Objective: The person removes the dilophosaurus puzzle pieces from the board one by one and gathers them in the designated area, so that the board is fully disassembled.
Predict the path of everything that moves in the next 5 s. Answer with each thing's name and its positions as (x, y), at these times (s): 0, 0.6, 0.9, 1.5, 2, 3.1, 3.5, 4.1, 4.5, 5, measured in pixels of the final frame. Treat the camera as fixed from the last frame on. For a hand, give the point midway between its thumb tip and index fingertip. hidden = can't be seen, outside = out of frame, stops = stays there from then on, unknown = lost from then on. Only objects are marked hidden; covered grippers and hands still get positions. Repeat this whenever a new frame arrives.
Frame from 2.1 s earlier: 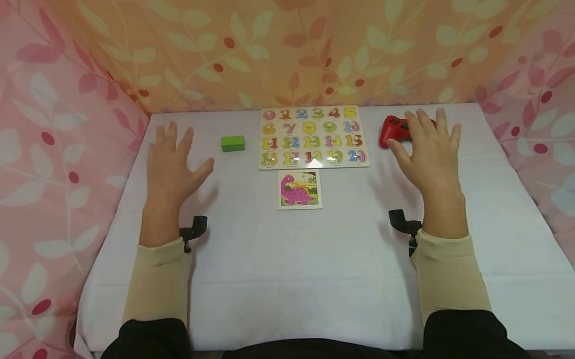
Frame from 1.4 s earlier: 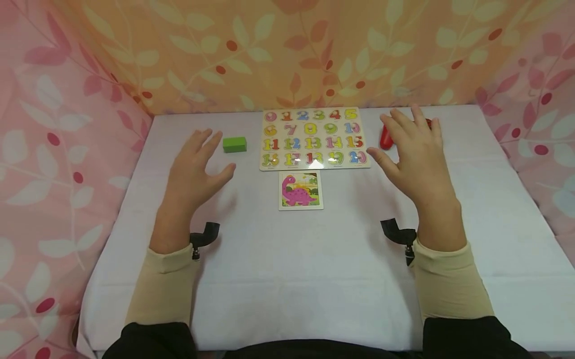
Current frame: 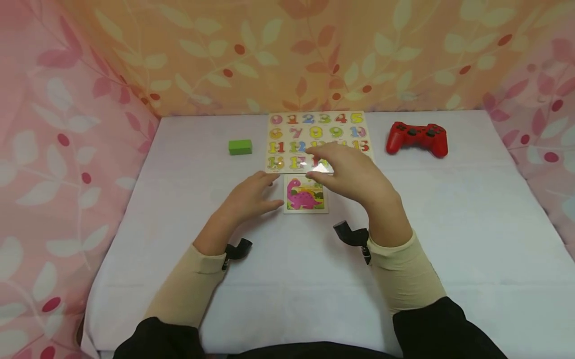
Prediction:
pink dinosaur head puzzle piece: (294, 183) (294, 183) (294, 183) (292, 184) (293, 183) (302, 167) (315, 159) (344, 155) (355, 161) (344, 176)
left hand: (280, 190) (287, 201) stops
right hand: (306, 165) (288, 182) (289, 186) (291, 185) (292, 183) (302, 167) (316, 159) (348, 154) (359, 160) (346, 174)

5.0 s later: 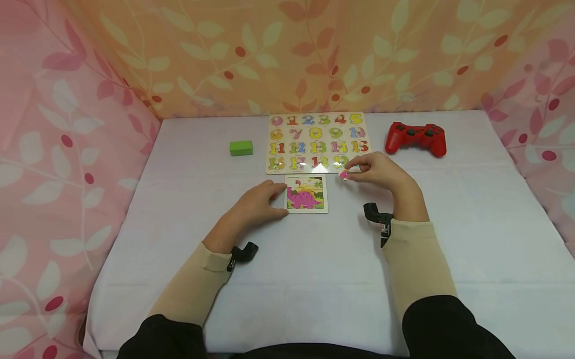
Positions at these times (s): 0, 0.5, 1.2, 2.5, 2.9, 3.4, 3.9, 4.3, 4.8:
right hand: (346, 174) (338, 181) (339, 168) (305, 184) (307, 184) stops

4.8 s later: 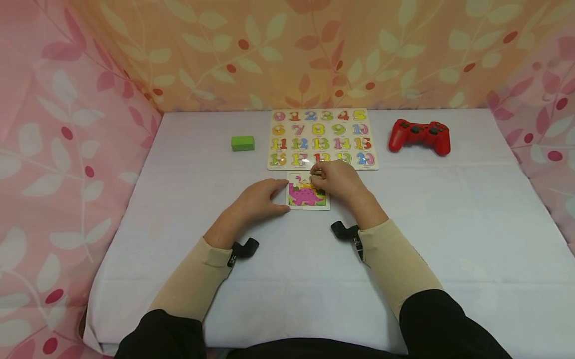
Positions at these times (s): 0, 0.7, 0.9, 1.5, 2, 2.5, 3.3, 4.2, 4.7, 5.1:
pale sky puzzle piece with pink tip: (305, 178) (303, 179) (303, 173) (319, 157) (341, 149) (366, 143) (372, 158) (356, 178) stops
right hand: (311, 177) (307, 180) (308, 176) (326, 161) (350, 151) (374, 147) (377, 160) (361, 178) (361, 177) (363, 166)

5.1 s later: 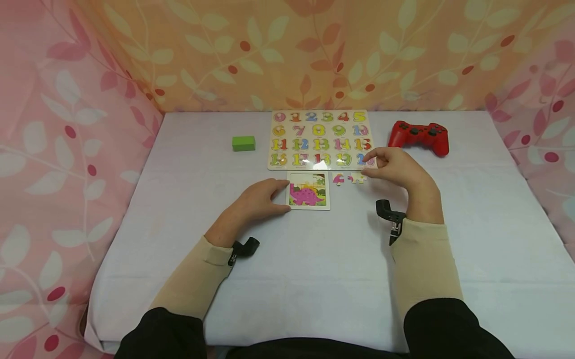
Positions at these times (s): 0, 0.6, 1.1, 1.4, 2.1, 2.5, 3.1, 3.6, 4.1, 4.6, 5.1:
right hand: (363, 167) (355, 156) (322, 175) (312, 186) (313, 187) (314, 185) (314, 186) (315, 185) (321, 180) (325, 179) (324, 176)

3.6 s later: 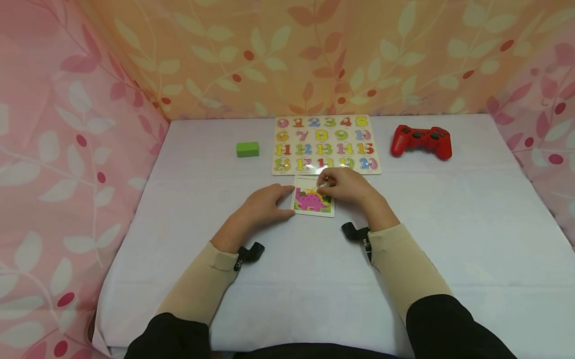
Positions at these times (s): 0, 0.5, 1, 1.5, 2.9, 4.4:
green foliage corner puzzle piece: (325, 184) (328, 182) (327, 183) (325, 180) (368, 161) (381, 182)
right hand: (318, 189) (325, 184) (328, 183) (328, 180) (372, 162) (385, 182)

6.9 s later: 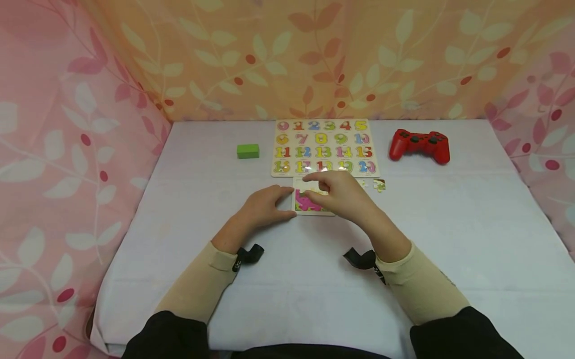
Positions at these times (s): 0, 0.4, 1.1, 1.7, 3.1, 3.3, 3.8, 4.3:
pink dinosaur neck puzzle piece: (300, 196) (300, 196) (301, 195) (302, 194) (302, 195) (301, 190) (317, 175) (345, 164)
right hand: (303, 189) (301, 195) (302, 198) (304, 196) (303, 196) (305, 192) (321, 177) (349, 170)

